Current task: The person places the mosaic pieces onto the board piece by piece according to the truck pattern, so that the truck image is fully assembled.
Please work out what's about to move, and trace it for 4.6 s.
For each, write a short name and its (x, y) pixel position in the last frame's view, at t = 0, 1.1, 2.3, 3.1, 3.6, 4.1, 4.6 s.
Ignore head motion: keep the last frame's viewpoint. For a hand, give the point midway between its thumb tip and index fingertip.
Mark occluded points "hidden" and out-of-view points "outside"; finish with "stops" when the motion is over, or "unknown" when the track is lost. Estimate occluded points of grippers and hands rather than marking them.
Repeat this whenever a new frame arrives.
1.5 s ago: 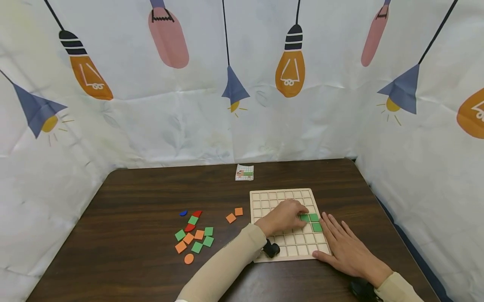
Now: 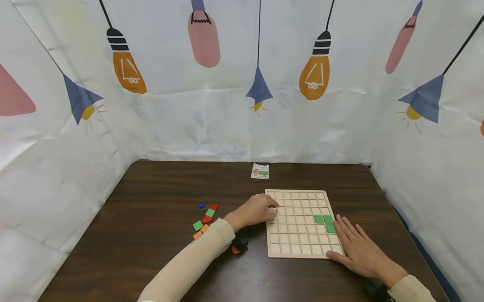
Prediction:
green square tile: (226, 224) (226, 224) (227, 223) (230, 221) (236, 219) (249, 219) (262, 219)
left hand: (271, 213) (232, 215) (220, 225) (224, 224) (230, 222) (243, 222) (258, 221)

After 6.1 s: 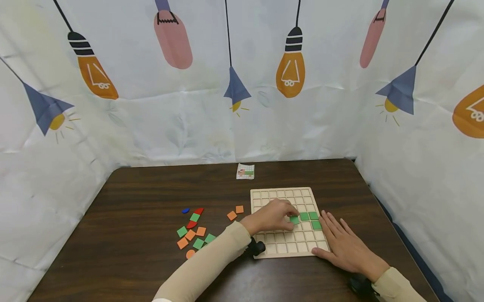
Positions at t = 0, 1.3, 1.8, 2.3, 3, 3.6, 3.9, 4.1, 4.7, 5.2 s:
green square tile: (294, 220) (307, 225) stops
left hand: (291, 223) (304, 226) (304, 227) (302, 227) (279, 218) (253, 213) (237, 212) (228, 212) (204, 213) (191, 216)

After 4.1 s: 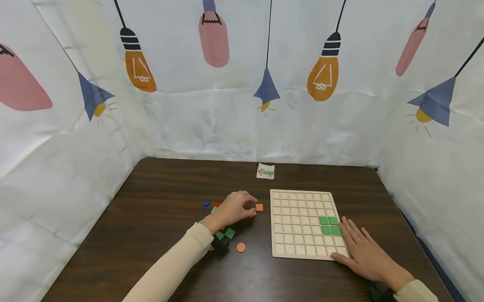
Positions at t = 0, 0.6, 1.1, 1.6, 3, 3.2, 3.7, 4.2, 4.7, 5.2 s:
green square tile: (214, 210) (214, 210) (214, 210) (216, 210) (214, 207) (215, 207) (221, 206) (231, 205) (242, 204) (255, 204)
left hand: (250, 208) (226, 207) (213, 208) (211, 211) (209, 208) (210, 208) (217, 207) (226, 206) (239, 205) (253, 205)

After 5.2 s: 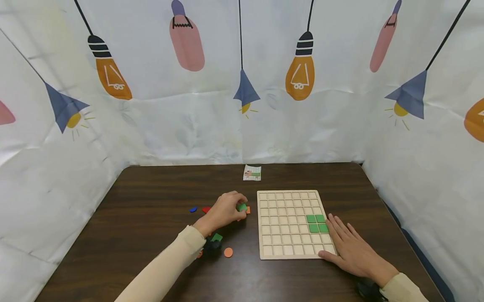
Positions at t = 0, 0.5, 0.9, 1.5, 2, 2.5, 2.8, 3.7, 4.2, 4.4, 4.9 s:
green square tile: (242, 207) (257, 207) (268, 207) (286, 212) (296, 215) (301, 217) stops
left hand: (238, 209) (253, 209) (265, 209) (283, 213) (294, 216) (299, 219) (300, 219) (299, 219) (285, 215) (278, 215) (259, 216)

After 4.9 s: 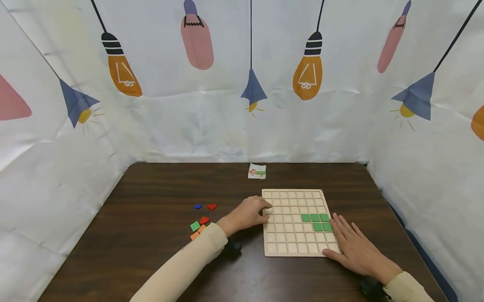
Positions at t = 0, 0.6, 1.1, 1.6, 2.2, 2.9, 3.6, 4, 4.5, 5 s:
green square tile: (222, 234) (222, 234) (222, 234) (222, 234) (222, 235) (225, 233) (232, 229) (239, 226) (252, 225) (264, 223)
left hand: (264, 214) (241, 219) (227, 227) (219, 235) (217, 238) (220, 237) (227, 233) (235, 232) (248, 229) (261, 227)

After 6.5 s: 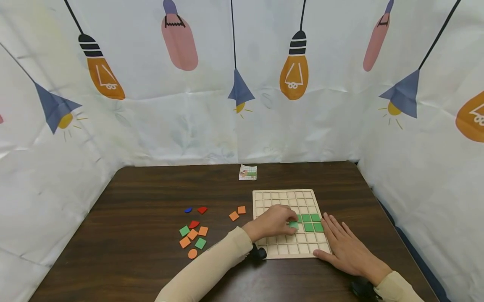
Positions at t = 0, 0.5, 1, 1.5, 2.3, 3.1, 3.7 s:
left hand: (292, 229) (296, 229) (297, 232) (295, 231) (263, 224) (213, 219) (184, 221)

